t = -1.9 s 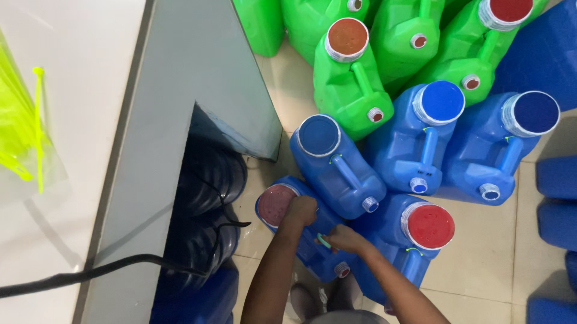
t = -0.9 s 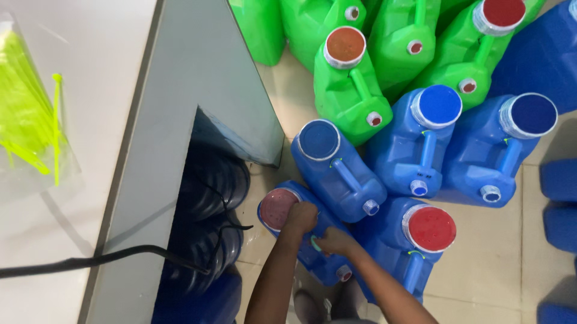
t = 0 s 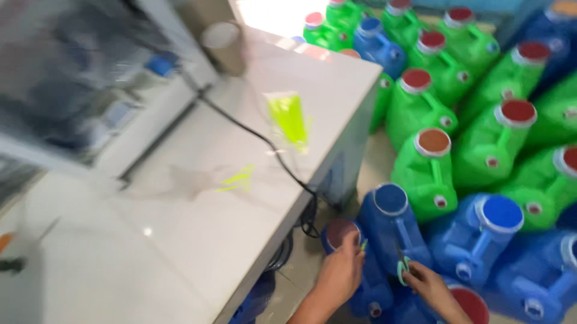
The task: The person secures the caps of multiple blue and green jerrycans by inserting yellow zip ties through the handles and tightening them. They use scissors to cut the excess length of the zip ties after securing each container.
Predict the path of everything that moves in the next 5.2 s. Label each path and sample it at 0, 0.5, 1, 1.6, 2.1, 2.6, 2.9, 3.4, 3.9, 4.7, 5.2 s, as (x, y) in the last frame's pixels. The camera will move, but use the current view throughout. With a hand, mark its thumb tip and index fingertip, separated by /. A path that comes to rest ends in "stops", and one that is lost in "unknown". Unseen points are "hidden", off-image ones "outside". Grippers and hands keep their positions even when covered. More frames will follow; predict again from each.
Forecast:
mint-handled scissors: (402, 264) (250, 221) (245, 174) (235, 193) (247, 169) stops
bunch of yellow zip tie offcuts: (237, 180) (237, 180) (237, 180) (237, 180) (241, 194) (214, 190) (222, 179) (220, 189) (218, 198) outside outside
left hand: (352, 258)/(352, 244) (250, 180)/(253, 178) (247, 180)/(247, 179) (228, 191)/(229, 192) (243, 189)/(241, 186) (235, 190)/(236, 182) (238, 177)/(248, 178) (232, 185)/(237, 190) (227, 185)/(237, 194) (176, 212)/(190, 227) outside
right hand: (401, 277)/(399, 273) (297, 214)/(301, 198) (279, 173)/(277, 160) (242, 185)/(243, 175) (264, 184)/(261, 179) (250, 181)/(248, 173) (242, 182)/(241, 178) (263, 177)/(268, 174) (308, 137)/(314, 131) (293, 132)/(300, 130) (160, 194)/(168, 189)

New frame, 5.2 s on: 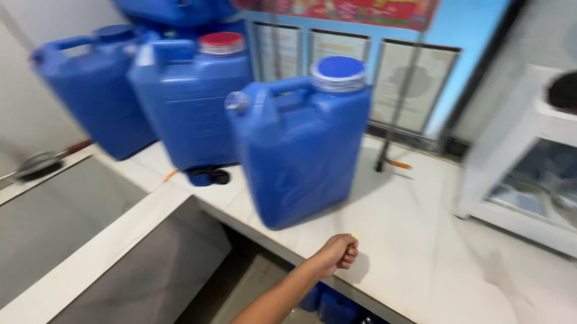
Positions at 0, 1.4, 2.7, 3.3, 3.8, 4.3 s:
blue jerrycan with blue cap: (302, 148) (309, 146) (290, 118) stops
yellow zip tie: hidden hidden (362, 108) (382, 140) (367, 163) (363, 161)
yellow zip tie: hidden hidden (352, 106) (336, 142) (351, 156) (350, 160)
left hand: (351, 243)/(350, 247) (33, 219)/(27, 209) (336, 102)/(340, 96) (349, 117)/(361, 121) (368, 130)/(380, 138) (370, 134)/(385, 142)
right hand: (524, 269)/(525, 271) (294, 116)/(327, 116) (373, 100)/(363, 101) (377, 135)/(385, 115) (376, 163)/(368, 139) (372, 165)/(364, 139)

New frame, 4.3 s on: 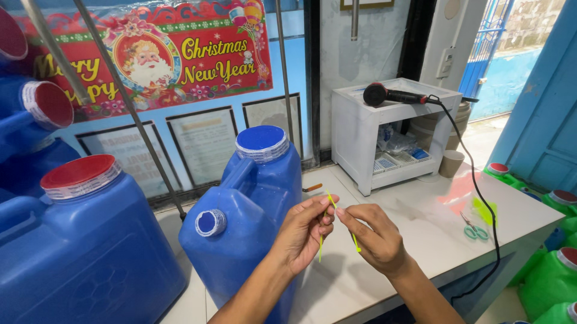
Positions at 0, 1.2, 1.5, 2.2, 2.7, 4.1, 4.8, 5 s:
yellow zip tie: (348, 225) (415, 220) (439, 242) (300, 145) (268, 170) (265, 143) stops
yellow zip tie: (322, 230) (383, 237) (410, 259) (279, 148) (244, 152) (257, 134) stops
left hand: (324, 200)/(335, 199) (386, 215)/(394, 216) (417, 239)/(425, 243) (274, 147)/(276, 146) (234, 148)/(238, 147) (256, 136)/(260, 134) stops
right hand: (350, 223)/(342, 209) (421, 235)/(423, 225) (444, 255)/(450, 246) (309, 158)/(317, 138) (266, 178)/(266, 164) (268, 150)/(265, 145) stops

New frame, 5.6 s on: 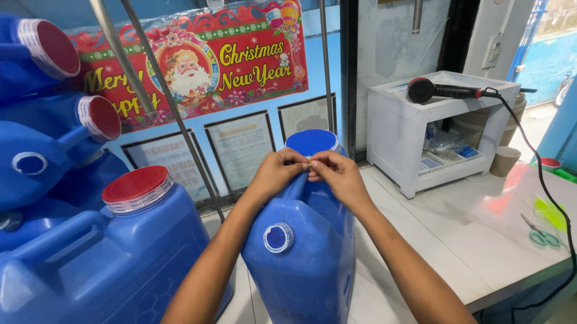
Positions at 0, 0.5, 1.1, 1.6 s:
yellow zip tie: (312, 164) (309, 171) (315, 178) (313, 179)
yellow zip tie: (306, 161) (297, 170) (292, 173) hidden
left hand: (304, 166)/(306, 161) (290, 176)/(292, 174) (281, 175)/(283, 172) (275, 189)/(276, 186)
right hand: (316, 162)/(312, 156) (315, 167)/(311, 166) (326, 172)/(322, 173) (330, 176)/(332, 174)

